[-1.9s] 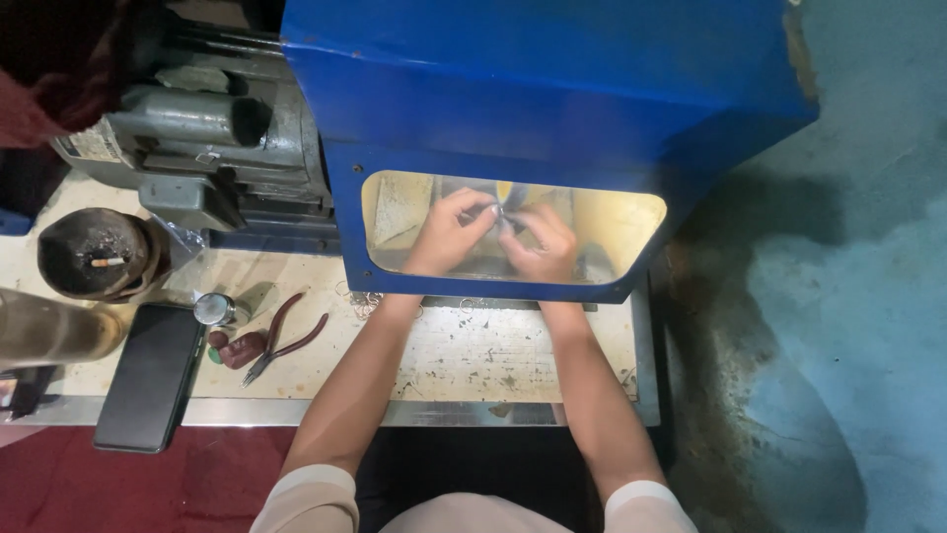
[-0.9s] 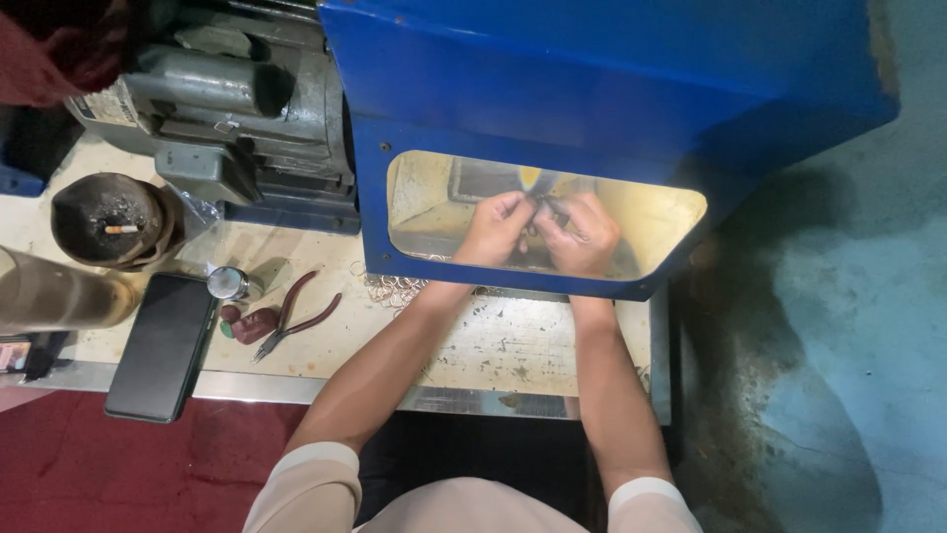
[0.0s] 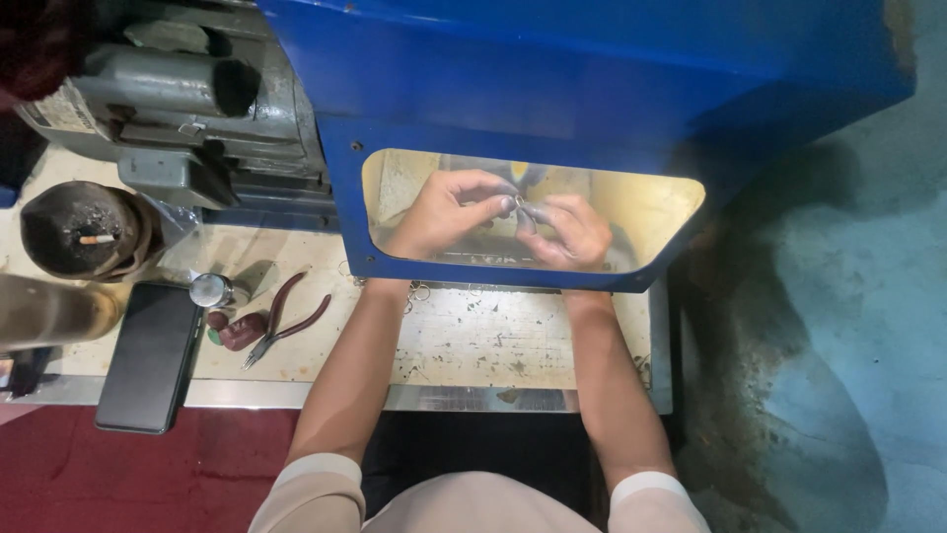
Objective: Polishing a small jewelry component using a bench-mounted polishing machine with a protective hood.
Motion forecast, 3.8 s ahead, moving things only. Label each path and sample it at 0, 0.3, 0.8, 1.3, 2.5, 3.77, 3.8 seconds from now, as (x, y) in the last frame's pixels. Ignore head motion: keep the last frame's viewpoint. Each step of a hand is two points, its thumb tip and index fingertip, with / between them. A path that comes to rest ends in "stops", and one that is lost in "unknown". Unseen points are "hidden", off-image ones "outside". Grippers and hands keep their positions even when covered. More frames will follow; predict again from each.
small silver ring: (515, 204) (507, 205) (506, 201) (510, 182) (507, 190) stops
right hand: (515, 215)/(527, 210) (502, 211)/(509, 208) (502, 202)/(505, 205) (511, 184)/(512, 180) (509, 202)/(511, 196) stops

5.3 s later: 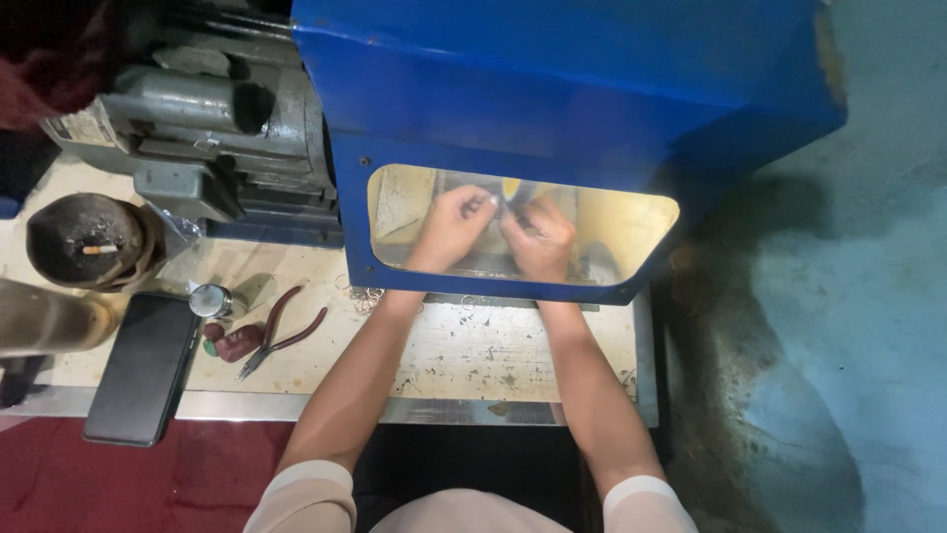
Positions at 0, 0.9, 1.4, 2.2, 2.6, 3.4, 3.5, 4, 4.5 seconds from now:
small silver ring: (500, 203) (502, 201) (501, 211) (497, 203) (500, 210) (461, 179) hidden hidden hidden
left hand: (495, 204)/(496, 200) (503, 196)/(498, 189) (503, 206)/(507, 207) (501, 202)/(500, 194) (502, 207)/(506, 200) (460, 177)/(461, 175) (441, 165)/(444, 166) (423, 155)/(434, 165) (490, 205)/(485, 189)
right hand: (502, 206)/(511, 218) (506, 207)/(510, 212) (503, 220)/(505, 217) (496, 201)/(497, 212) (496, 216)/(505, 217) (485, 215)/(497, 208) (457, 243)/(462, 243) (471, 282)/(470, 282) (493, 223)/(504, 212)

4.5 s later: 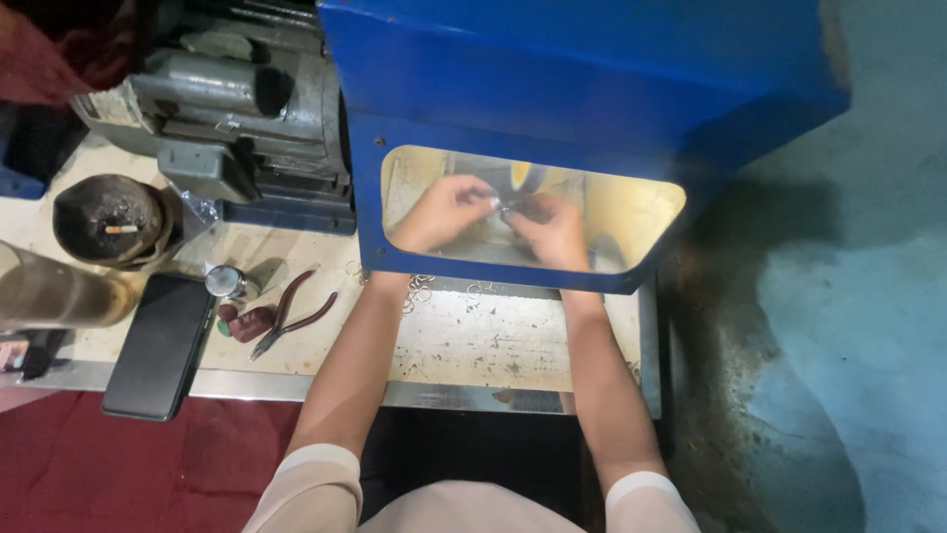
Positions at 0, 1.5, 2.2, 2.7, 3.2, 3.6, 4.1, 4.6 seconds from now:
small silver ring: (500, 207) (518, 202) (516, 197) (509, 192) (507, 194) stops
left hand: (499, 197)/(494, 182) (518, 199)/(530, 193) (516, 197)/(518, 189) (509, 193)/(514, 187) (499, 191)/(501, 180) (516, 189)/(518, 185) (514, 192)/(518, 190) (515, 199)/(513, 189)
right hand: (501, 216)/(512, 205) (516, 199)/(523, 212) (519, 194)/(523, 210) (515, 195)/(515, 209) (505, 200)/(507, 197) (515, 203)/(515, 203) (511, 193)/(512, 210) (512, 208)/(520, 204)

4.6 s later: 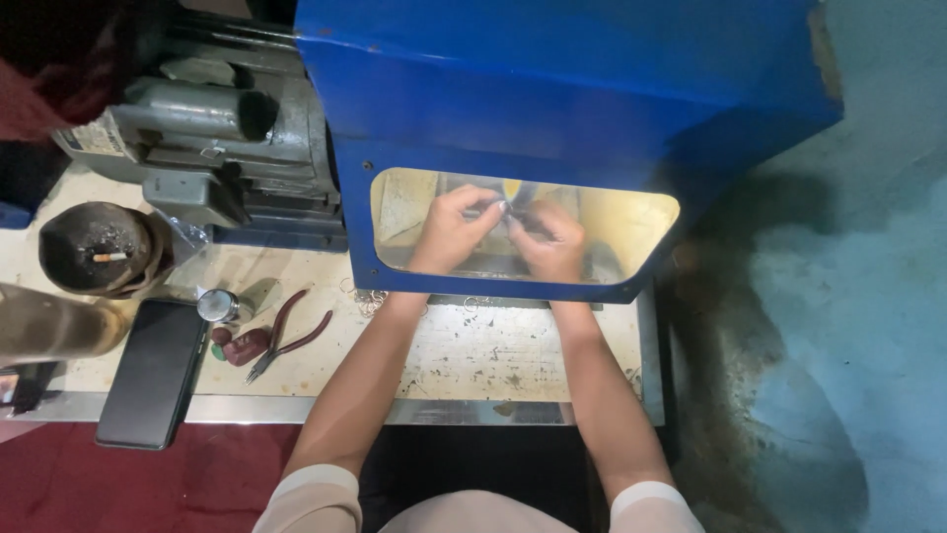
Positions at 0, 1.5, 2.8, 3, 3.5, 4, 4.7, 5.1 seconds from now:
right hand: (505, 217)/(513, 213) (501, 208)/(502, 211) (498, 224)/(502, 220) (499, 218)/(503, 215) (494, 207)/(498, 213) (487, 209)/(493, 206) (509, 212)/(511, 217) (507, 210)/(508, 219)

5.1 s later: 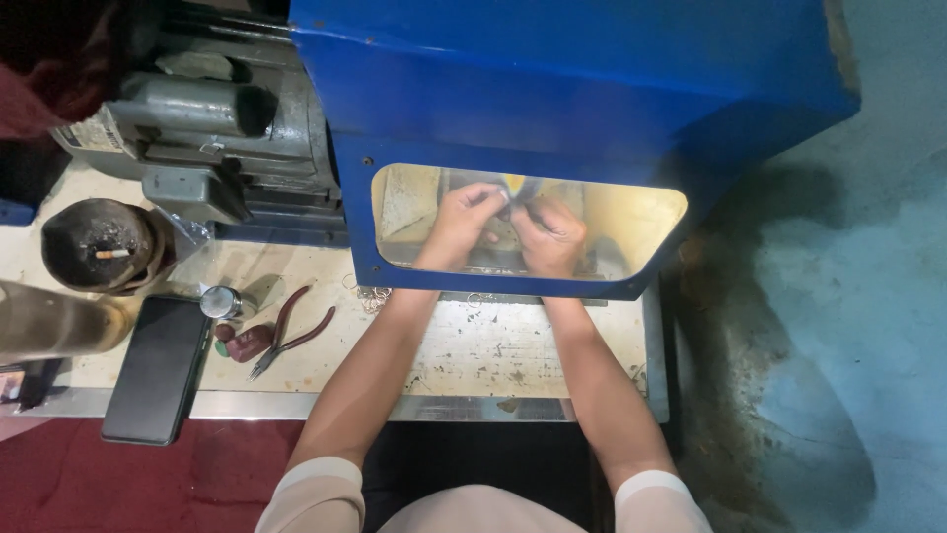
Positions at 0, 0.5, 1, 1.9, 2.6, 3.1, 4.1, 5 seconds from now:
small silver ring: (507, 197) (509, 199) (506, 207) (516, 207) (445, 185) (462, 185) (498, 206) (513, 212)
left hand: (509, 196)/(512, 192) (509, 189)/(509, 192) (496, 207)/(504, 202) (513, 202)/(520, 202) (459, 189)/(447, 181) (459, 194)/(444, 173) (496, 210)/(490, 188) (514, 218)/(512, 205)
right hand: (514, 204)/(515, 214) (504, 203)/(509, 200) (502, 213)/(512, 210) (510, 207)/(515, 214) (488, 188)/(491, 179) (491, 190)/(507, 195) (496, 218)/(501, 202) (511, 210)/(512, 212)

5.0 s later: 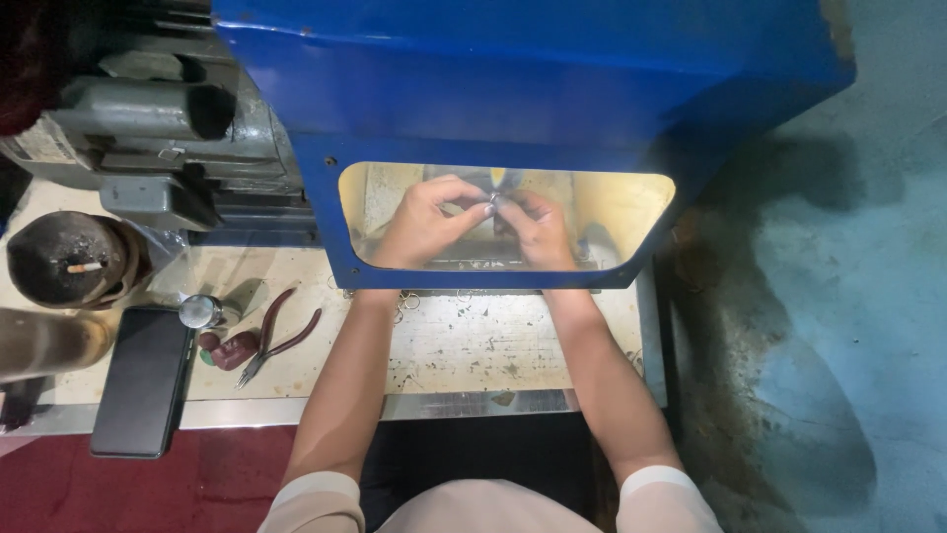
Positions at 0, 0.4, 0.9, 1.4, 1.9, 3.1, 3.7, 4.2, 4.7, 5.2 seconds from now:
small silver ring: (493, 201) (493, 192) (491, 188) (497, 202) (499, 210) (493, 191) (489, 183) (495, 192) (492, 185) hidden
left hand: (492, 208)/(491, 195) (488, 193)/(492, 184) (488, 191)/(492, 180) (493, 210)/(493, 203) (497, 218)/(498, 213) (493, 195)/(493, 190) (485, 185)/(492, 180) (493, 191)/(497, 178) (490, 187)/(494, 179) (417, 165)/(420, 157)
right hand: (492, 199)/(493, 200) (495, 191)/(492, 198) (495, 191)/(493, 201) (500, 201)/(493, 208) (502, 208)/(496, 208) (496, 195)/(493, 206) (492, 189)/(494, 199) (490, 202)/(491, 201) (500, 193)/(501, 202) (455, 271)/(451, 271)

